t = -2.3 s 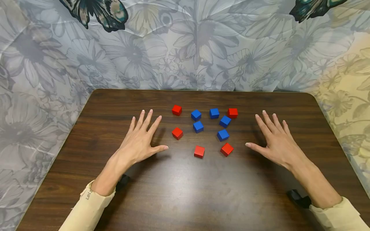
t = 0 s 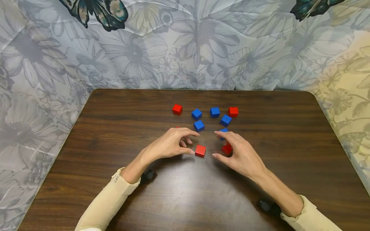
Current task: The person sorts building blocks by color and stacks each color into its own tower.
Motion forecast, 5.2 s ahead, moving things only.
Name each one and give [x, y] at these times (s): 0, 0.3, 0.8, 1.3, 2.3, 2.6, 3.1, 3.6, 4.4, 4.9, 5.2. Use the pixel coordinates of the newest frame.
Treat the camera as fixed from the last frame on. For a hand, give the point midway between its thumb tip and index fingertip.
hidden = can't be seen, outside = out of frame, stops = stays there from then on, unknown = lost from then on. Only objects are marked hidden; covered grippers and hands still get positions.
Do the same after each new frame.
red block: [200, 151] [200, 151] [200, 151] [200, 151] [201, 151] [201, 150] [203, 149] [201, 148] [188, 146] [180, 146] [178, 147]
left hand: [201, 145] [202, 146] [202, 147] [203, 148] [202, 151] [204, 150] [204, 149] [202, 148] [189, 147] [182, 147] [180, 148]
right hand: [220, 145] [218, 147] [216, 151] [213, 151] [209, 153] [210, 153] [212, 150] [210, 150] [196, 147] [189, 148] [186, 149]

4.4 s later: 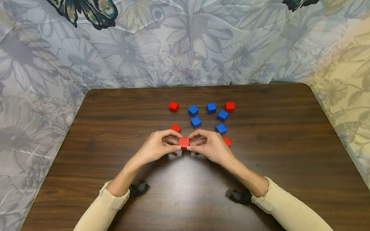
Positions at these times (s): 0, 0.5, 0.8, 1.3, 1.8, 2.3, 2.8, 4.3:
red block: [184, 143] [176, 144] [174, 145] [172, 148] stops
left hand: [186, 144] [179, 144] [176, 145] [175, 148] stops
right hand: [193, 144] [185, 145] [183, 147] [180, 149] [179, 150] [179, 150] [181, 148] [216, 132]

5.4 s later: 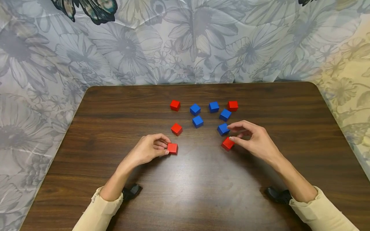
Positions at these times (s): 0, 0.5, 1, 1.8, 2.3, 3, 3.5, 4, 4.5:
red block: [228, 144] [228, 144] [228, 144] [229, 144] [224, 143] [210, 141] [202, 142] [194, 143] [190, 146]
right hand: [235, 134] [235, 138] [234, 141] [232, 144] [228, 143] [214, 142] [207, 142] [199, 143] [194, 146]

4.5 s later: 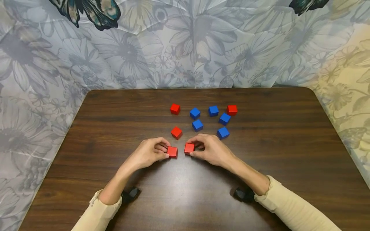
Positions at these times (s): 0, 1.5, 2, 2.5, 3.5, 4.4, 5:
red block: [190, 149] [182, 153] stops
right hand: [194, 149] [187, 154] [186, 153] [186, 139] [182, 133] stops

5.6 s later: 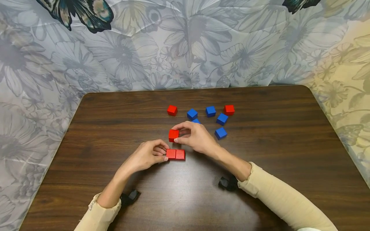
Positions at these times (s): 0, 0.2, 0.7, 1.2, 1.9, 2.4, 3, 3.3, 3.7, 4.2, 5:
red block: [174, 135] [174, 138] [171, 145] [171, 147] [170, 151] stops
right hand: [178, 136] [178, 139] [176, 145] [176, 148] [175, 152] [175, 153] [175, 151] [176, 144] [177, 136] [178, 123] [178, 110]

